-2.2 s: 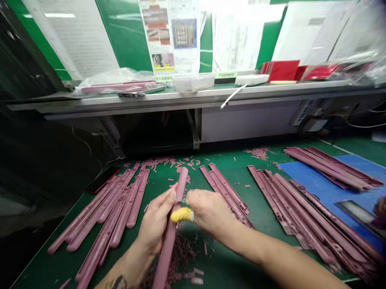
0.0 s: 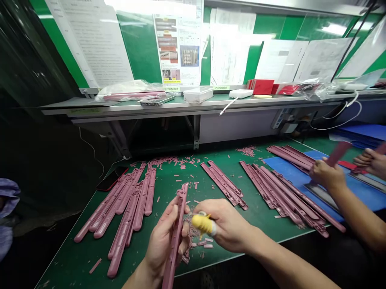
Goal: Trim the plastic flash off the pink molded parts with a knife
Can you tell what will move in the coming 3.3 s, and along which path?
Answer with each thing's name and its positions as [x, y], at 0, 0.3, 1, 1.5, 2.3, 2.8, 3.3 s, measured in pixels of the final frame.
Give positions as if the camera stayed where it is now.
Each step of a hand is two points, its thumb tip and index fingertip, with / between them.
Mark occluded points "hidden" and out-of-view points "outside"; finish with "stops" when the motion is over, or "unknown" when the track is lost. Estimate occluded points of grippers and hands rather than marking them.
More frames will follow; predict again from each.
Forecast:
small metal trimming knife: [194, 215] [221, 225] [195, 223] [196, 228] [210, 204] [225, 195] [223, 196]
long pink molded part: [176, 239] [146, 239] [138, 245] [158, 191] [174, 176] [175, 198] [186, 206]
left hand: [179, 211]/[183, 205] [144, 239]/[153, 212] [190, 258]/[175, 203] [161, 188]/[146, 170] [193, 201]/[207, 196] [200, 200]/[213, 185] [209, 201]/[216, 186]
right hand: [198, 218]/[201, 223] [214, 231]/[206, 219] [208, 225]/[198, 225] [183, 236]/[182, 230] [208, 204]/[215, 208] [228, 193]/[222, 194] [226, 192]/[224, 197]

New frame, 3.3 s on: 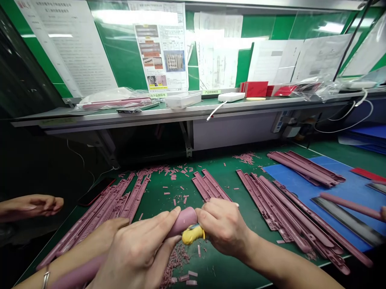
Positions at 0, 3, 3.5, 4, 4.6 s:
small metal trimming knife: [197, 225] [195, 199] [193, 241] [195, 240] [178, 196]
long pink molded part: hidden [155, 191] hidden hidden [149, 234]
left hand: [174, 235]/[184, 214] [158, 205]/[162, 188] unknown
right hand: [198, 220]/[200, 225] [179, 176]/[180, 189] [178, 240]/[174, 244] [177, 256]/[176, 244] [191, 206]/[179, 196]

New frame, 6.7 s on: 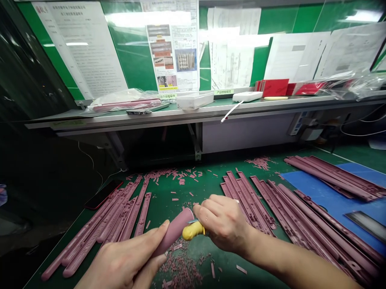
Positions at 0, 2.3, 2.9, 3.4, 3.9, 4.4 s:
small metal trimming knife: [195, 220] [187, 194] [193, 184] [182, 184] outside [180, 184]
long pink molded part: [151, 253] hidden [156, 231] [160, 247] [149, 224] [160, 239]
right hand: [198, 218]/[197, 219] [175, 215]/[188, 206] [194, 193]/[189, 195] [173, 196]/[189, 193] outside [169, 203]/[180, 190]

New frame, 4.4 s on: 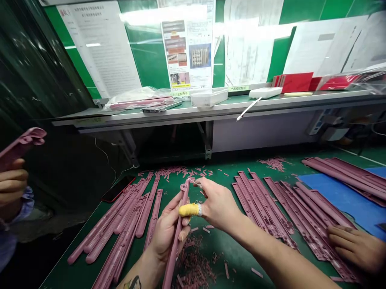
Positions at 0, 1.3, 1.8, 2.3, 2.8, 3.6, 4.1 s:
small metal trimming knife: [195, 183] [183, 236] [203, 234] [213, 213] [195, 225] [202, 224] [198, 218]
long pink molded part: [177, 237] [141, 227] [129, 204] [160, 224] [157, 195] [138, 247] [157, 261]
left hand: [183, 204]/[184, 191] [121, 243]/[131, 189] [93, 177]/[113, 165] [180, 232]/[196, 215] [170, 229]/[197, 223] [176, 242]/[192, 219] [182, 242]/[188, 215]
right hand: [185, 202]/[194, 189] [197, 237]/[187, 232] [186, 242]/[185, 239] [211, 225]/[205, 227] [196, 227]/[204, 231] [204, 221]/[204, 228] [200, 216]/[202, 223]

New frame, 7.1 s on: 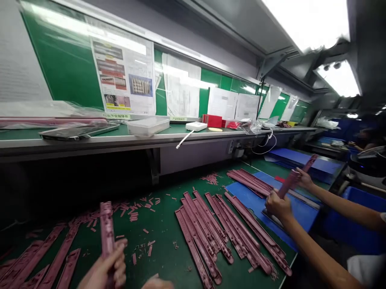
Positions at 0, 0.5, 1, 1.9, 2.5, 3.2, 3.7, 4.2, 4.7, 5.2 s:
small metal trimming knife: hidden hidden [116, 283] [119, 285] [141, 240] [123, 240] outside [105, 280] [162, 185] [134, 224]
long pink molded part: [109, 257] [128, 265] outside outside outside outside outside outside outside outside
left hand: [126, 244]/[126, 241] [107, 253]/[117, 247] outside outside outside/[86, 273] outside/[113, 270] [57, 237]/[78, 227] [90, 245]/[103, 232] [107, 271]/[114, 245] [112, 272]/[116, 251]

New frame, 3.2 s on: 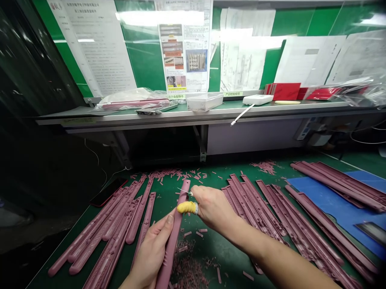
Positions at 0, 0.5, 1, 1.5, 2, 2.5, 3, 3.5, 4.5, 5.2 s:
small metal trimming knife: [188, 193] outside [181, 213] [221, 157] [195, 185] [163, 281] [195, 188] [189, 191] [197, 228] [174, 240]
long pink molded part: [173, 238] [156, 222] [168, 229] [178, 227] [177, 232] [169, 216] [173, 221] [175, 229] [145, 225] [106, 239]
left hand: [177, 216]/[183, 210] [155, 177]/[162, 176] [172, 188]/[176, 184] [185, 207]/[184, 194] [186, 210]/[185, 199] [176, 184]/[176, 176] [175, 206]/[178, 198] [178, 216]/[180, 203] [131, 188]/[138, 177] [112, 269]/[120, 216]
right hand: [187, 200]/[198, 203] outside [188, 218]/[184, 208] [221, 173]/[215, 161] [189, 194]/[199, 193] [170, 283]/[182, 277] [193, 195]/[194, 205] [186, 196]/[193, 211] [195, 231]/[190, 227] [186, 244]/[177, 244]

